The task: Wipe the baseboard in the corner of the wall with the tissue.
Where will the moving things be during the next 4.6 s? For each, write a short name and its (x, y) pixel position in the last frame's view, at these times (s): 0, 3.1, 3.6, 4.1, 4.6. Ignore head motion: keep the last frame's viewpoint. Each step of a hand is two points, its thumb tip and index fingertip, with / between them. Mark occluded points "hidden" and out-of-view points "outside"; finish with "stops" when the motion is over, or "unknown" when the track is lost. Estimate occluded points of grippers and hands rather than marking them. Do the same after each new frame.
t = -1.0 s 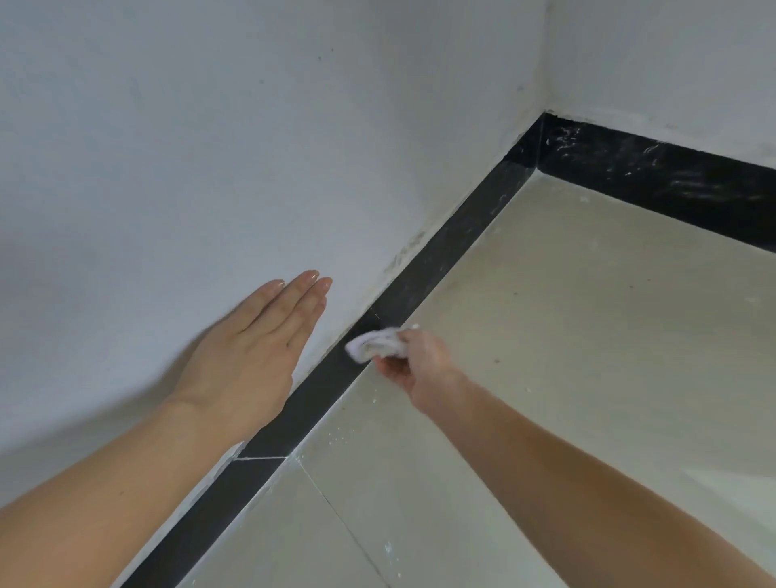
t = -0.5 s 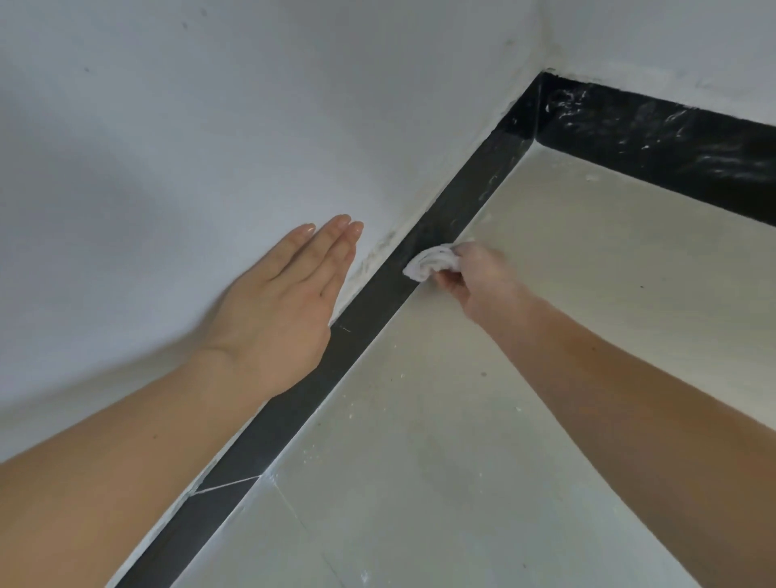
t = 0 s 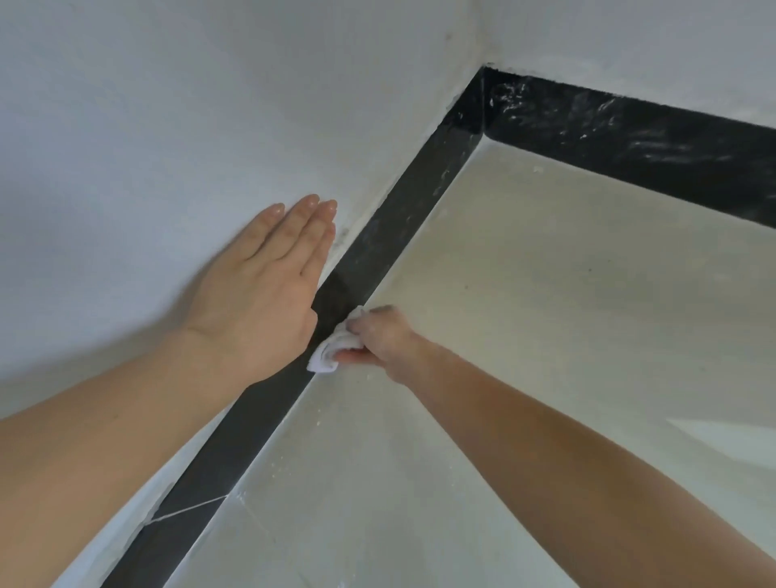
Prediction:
white tissue: (332, 346) (405, 231) (361, 302) (470, 155) (468, 163)
left hand: (302, 288)/(319, 210) (304, 270)/(317, 219) (304, 271)/(319, 220) (362, 172)/(376, 120) (367, 177)/(379, 114)
right hand: (349, 325)/(343, 322) (417, 210)/(407, 215) (380, 286)/(370, 293) (484, 140)/(483, 140) (487, 135)/(484, 150)

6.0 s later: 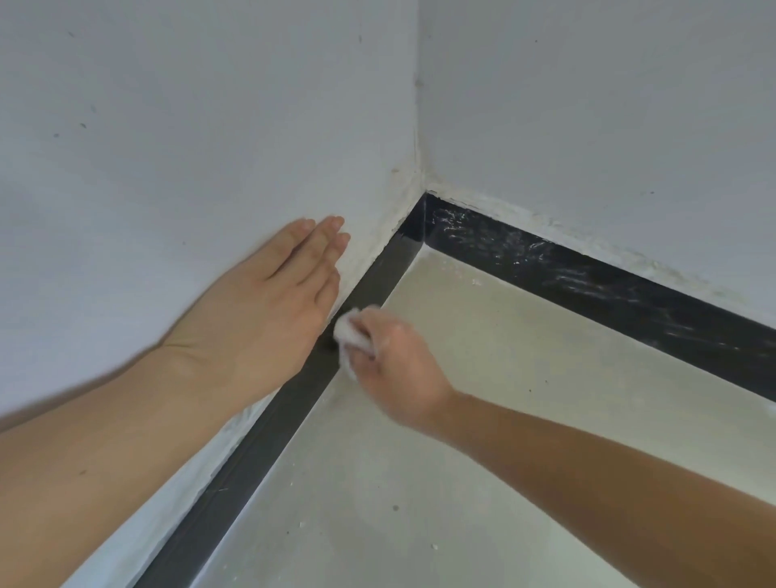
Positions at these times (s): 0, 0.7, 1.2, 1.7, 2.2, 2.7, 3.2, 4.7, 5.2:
white tissue: (350, 336) (445, 216) (446, 212) (437, 189) (450, 262) (397, 328) (342, 367) (528, 244) (522, 258)
left hand: (313, 305)/(326, 245) (307, 309)/(321, 247) (318, 308)/(343, 244) (317, 309)/(337, 244) (306, 313)/(312, 258) (311, 301)/(303, 259) (310, 303)/(303, 265) (363, 305)/(360, 208) (355, 297)/(350, 210)
right hand: (360, 344)/(353, 353) (449, 264)/(453, 262) (446, 258)/(445, 252) (438, 248)/(431, 253) (459, 263)/(473, 271) (425, 327)/(410, 334) (344, 350)/(371, 377) (547, 281)/(533, 277) (524, 316)/(511, 317)

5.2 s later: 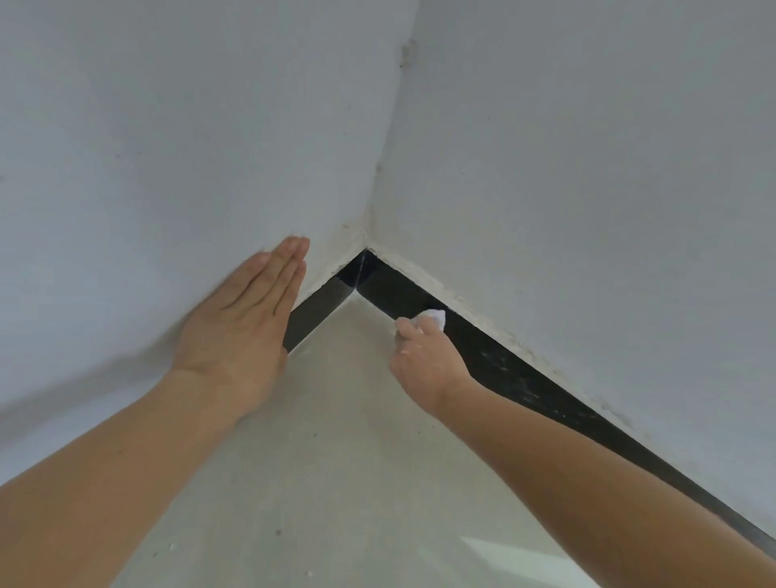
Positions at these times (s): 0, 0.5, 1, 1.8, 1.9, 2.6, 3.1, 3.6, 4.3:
white tissue: (432, 319) (464, 338) (495, 357) (491, 369) (490, 391) (556, 450) (477, 382) (596, 471) (683, 536)
left hand: (291, 322)/(306, 250) (332, 337)/(328, 249) (571, 256)/(548, 180) (602, 261)/(541, 190) (596, 261)/(539, 189) (588, 263)/(545, 202) (549, 264)/(550, 198) (588, 309)/(556, 224) (684, 370)/(573, 297)
right hand: (425, 366)/(415, 366) (542, 425)/(527, 416) (513, 403)/(506, 396) (495, 408)/(483, 393) (510, 432)/(498, 412) (577, 476)/(552, 444) (491, 402)/(478, 384) (610, 504)/(592, 469) outside/(697, 552)

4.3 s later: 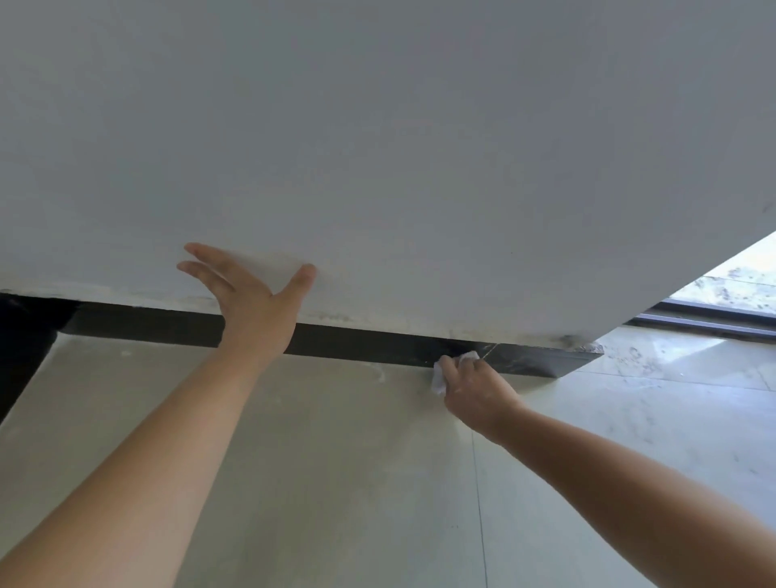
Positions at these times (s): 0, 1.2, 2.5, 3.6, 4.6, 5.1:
white tissue: (441, 376) (431, 368) (549, 380) (469, 352) (343, 354) (354, 353)
left hand: (315, 260)/(197, 243) (335, 271)/(213, 250) (334, 273)/(219, 252) (325, 270)/(217, 252) (290, 275)/(214, 244) (244, 288)/(214, 243)
right hand: (479, 392)/(457, 380) (462, 378)/(425, 359) (532, 388)/(555, 375) (457, 358)/(464, 362) (336, 368)/(340, 369) (342, 350)/(345, 349)

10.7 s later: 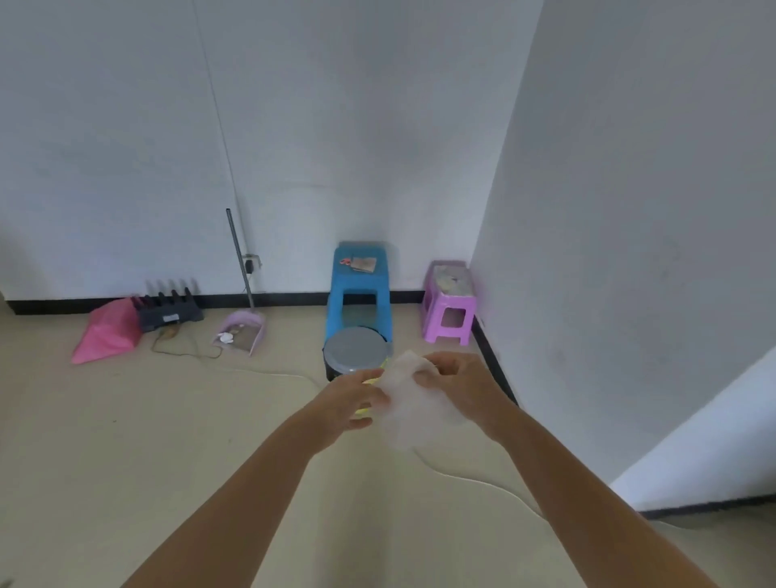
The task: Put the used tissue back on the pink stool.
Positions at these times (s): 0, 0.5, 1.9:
white tissue: (412, 400) (475, 270) (453, 278)
left hand: (393, 400)/(398, 374) (457, 269)/(459, 266) (444, 273)/(442, 274)
right hand: (417, 374)/(408, 369) (480, 256)/(477, 254) (463, 278)/(463, 280)

